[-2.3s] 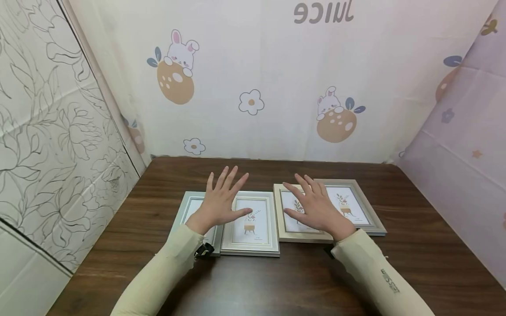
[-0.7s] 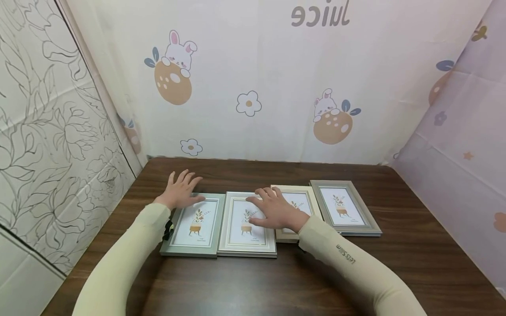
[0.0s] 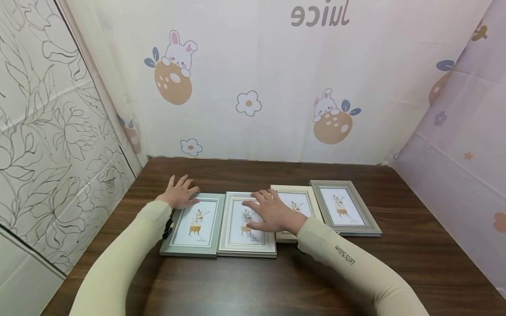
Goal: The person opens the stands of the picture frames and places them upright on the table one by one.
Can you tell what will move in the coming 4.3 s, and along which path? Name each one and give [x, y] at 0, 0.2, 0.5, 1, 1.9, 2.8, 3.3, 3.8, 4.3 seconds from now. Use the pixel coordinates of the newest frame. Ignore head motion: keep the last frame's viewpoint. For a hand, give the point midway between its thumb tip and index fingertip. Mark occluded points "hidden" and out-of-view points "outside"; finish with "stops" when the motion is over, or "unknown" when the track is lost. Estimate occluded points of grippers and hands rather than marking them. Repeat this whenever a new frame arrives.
gray-green picture frame: [195, 224] [195, 223] [195, 218] [195, 208] [194, 191] [205, 185] [221, 190] [230, 193] [236, 187]
left hand: [205, 197] [205, 197] [203, 190] [198, 178] [191, 160] [207, 154] [227, 160] [237, 166] [241, 169]
right hand: [251, 215] [253, 214] [257, 207] [268, 196] [279, 189] [292, 180] [304, 177] [311, 179] [311, 180]

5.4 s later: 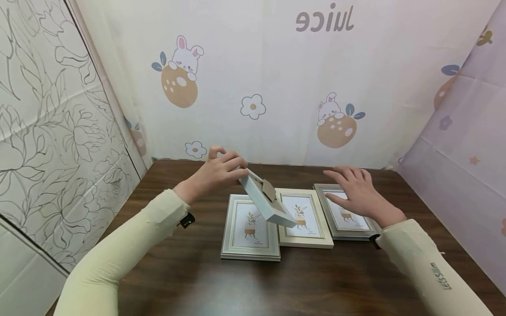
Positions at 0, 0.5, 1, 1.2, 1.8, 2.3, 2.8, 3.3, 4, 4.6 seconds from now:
gray-green picture frame: [263, 197] [270, 201] stops
right hand: [335, 185] [341, 187] [321, 186] [309, 186] [289, 188] [286, 188] [288, 187] [295, 180] [295, 180] [293, 183]

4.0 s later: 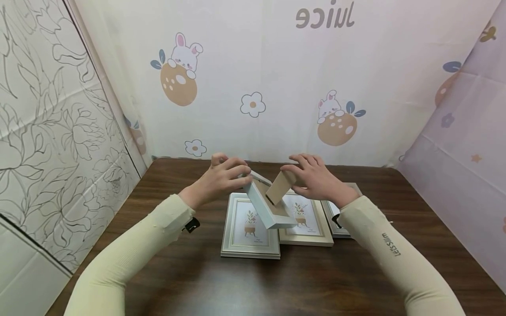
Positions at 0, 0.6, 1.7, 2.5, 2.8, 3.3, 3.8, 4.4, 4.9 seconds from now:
gray-green picture frame: [269, 200] [270, 201] [266, 199] [261, 195] [259, 188] [255, 181] stops
left hand: [256, 184] [257, 184] [254, 182] [253, 178] [253, 167] [252, 153] [257, 151] stops
right hand: [295, 178] [293, 182] [314, 175] [337, 182] [336, 180] [332, 179] [322, 185] [308, 192] [294, 191]

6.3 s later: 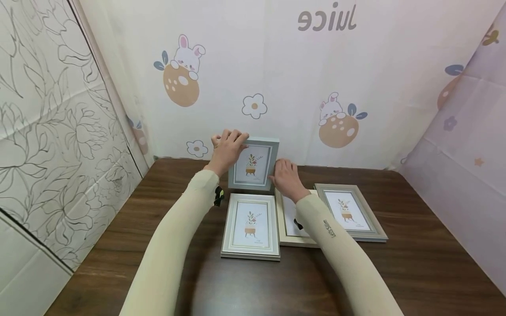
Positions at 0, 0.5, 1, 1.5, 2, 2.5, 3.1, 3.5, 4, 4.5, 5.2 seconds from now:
left hand: [256, 141] [255, 145] [255, 143] [255, 143] [256, 144] [255, 150] [252, 171] [248, 186] [250, 196] stops
right hand: [280, 170] [280, 174] [280, 173] [280, 173] [281, 172] [288, 175] [291, 183] [293, 190] [292, 196] stops

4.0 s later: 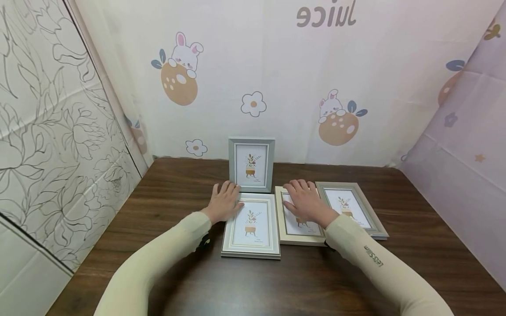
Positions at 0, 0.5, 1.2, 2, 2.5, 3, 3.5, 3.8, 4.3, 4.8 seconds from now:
white picture frame: [251, 225] [251, 225] [251, 224] [251, 218] [250, 215] [250, 214] [250, 209] [251, 200] [249, 192] [248, 187]
left hand: [249, 195] [252, 199] [252, 197] [251, 185] [248, 181] [249, 179] [250, 173] [253, 164] [253, 158] [259, 160]
right hand: [292, 194] [291, 196] [293, 197] [308, 189] [314, 189] [322, 188] stops

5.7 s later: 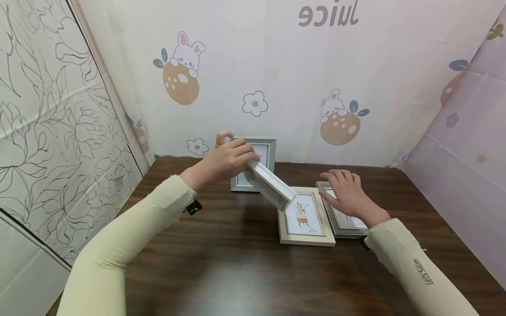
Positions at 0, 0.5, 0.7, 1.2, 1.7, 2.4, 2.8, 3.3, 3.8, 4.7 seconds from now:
white picture frame: [267, 185] [269, 190] [274, 194] [276, 203] stops
left hand: [261, 161] [262, 168] [262, 172] [262, 179] [262, 180] [264, 181] [266, 183] stops
right hand: [330, 184] [343, 184] [348, 186] [348, 188] [338, 187] [303, 187] [294, 187] [292, 189] [296, 185] [309, 179]

